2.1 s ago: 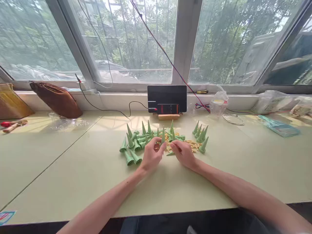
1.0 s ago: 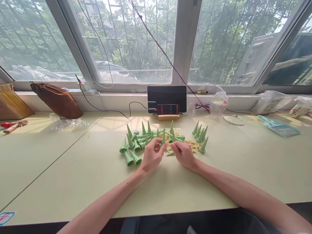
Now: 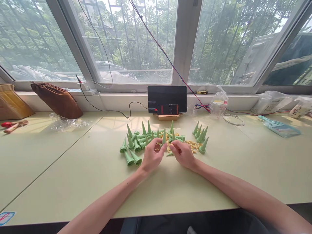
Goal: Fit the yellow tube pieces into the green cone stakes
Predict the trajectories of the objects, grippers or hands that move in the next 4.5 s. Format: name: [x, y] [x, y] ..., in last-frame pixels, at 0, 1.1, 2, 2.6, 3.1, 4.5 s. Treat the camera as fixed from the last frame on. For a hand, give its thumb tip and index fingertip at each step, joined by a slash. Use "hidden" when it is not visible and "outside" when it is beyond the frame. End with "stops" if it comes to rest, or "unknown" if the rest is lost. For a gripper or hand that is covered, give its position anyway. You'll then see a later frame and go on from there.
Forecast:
right hand: [171, 146]/[172, 149] [171, 147]/[170, 147] [172, 146]/[175, 153] [170, 148]/[178, 154] [170, 147]/[180, 154] [170, 148]/[170, 148]

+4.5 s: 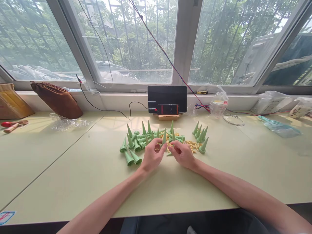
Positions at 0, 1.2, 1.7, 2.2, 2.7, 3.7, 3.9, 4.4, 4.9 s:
right hand: [170, 148]/[170, 148] [171, 146]/[174, 153] [170, 147]/[174, 153] [171, 146]/[179, 154] [170, 146]/[170, 145] [170, 146]/[171, 150] [170, 147]/[169, 145] stops

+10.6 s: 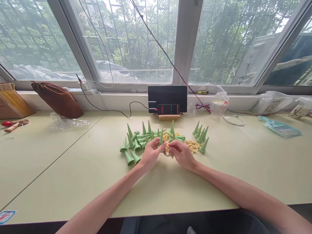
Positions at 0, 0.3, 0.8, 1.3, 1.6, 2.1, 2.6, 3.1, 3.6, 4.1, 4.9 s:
green cone stake: [161, 139] [161, 139] [161, 139] [162, 140] [163, 141] [167, 148] [173, 147] hidden hidden hidden [191, 133]
left hand: [168, 144]/[168, 144] [169, 144]/[168, 144] [168, 144]/[168, 144] [169, 145]/[170, 141] [170, 146]/[171, 143] [173, 152]/[174, 150] [173, 154]/[175, 148] [171, 150]/[172, 149] stops
right hand: [170, 147]/[168, 149] [170, 147]/[169, 148] [170, 147]/[168, 148] [170, 145]/[169, 146] [171, 144]/[171, 145] [171, 146]/[171, 148] [174, 142]/[177, 148] [188, 127]/[187, 129] [190, 130]/[189, 130] [191, 130]/[191, 122] [174, 138]/[175, 137]

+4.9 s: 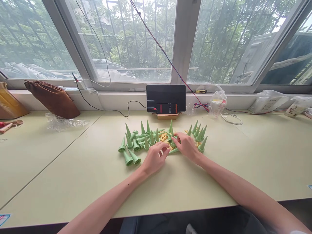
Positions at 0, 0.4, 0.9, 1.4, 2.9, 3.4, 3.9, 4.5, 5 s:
green cone stake: [173, 138] [172, 139] [172, 139] [171, 138] [168, 145] [168, 146] [168, 143] [159, 140] [157, 138]
left hand: [169, 149]/[171, 150] [169, 150]/[171, 150] [170, 152]/[171, 151] [169, 151]/[171, 152] [166, 151]/[166, 153] [167, 151]/[168, 153] [168, 150]/[170, 149] [163, 143]/[163, 143] [161, 139]/[161, 138]
right hand: [173, 138]/[174, 137] [173, 139]/[174, 140] [173, 139]/[173, 139] [173, 141]/[173, 141] [168, 150]/[168, 150] [169, 151]/[166, 149] [169, 148]/[168, 148] [170, 143]/[170, 142] [171, 143]/[169, 143]

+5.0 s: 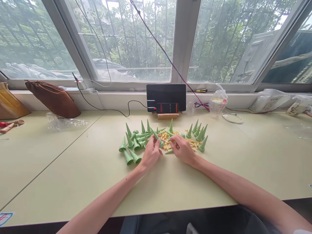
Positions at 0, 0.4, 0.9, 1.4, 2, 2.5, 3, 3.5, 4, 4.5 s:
green cone stake: [157, 137] [161, 140] [163, 140] [163, 141] [164, 142] [163, 143] [158, 137] [159, 138] stops
left hand: [161, 139]/[162, 137] [164, 140]/[165, 137] [166, 140]/[168, 142] [166, 141]/[168, 143] [165, 141]/[167, 138] [166, 141]/[165, 145] [162, 139]/[162, 140] [164, 140]/[163, 142] stops
right hand: [171, 143]/[170, 142] [166, 149]/[165, 144] [165, 151]/[166, 146] [164, 152]/[168, 148] [165, 151]/[169, 149] [165, 151]/[168, 150] [166, 150]/[166, 145] [167, 148]/[166, 150] stops

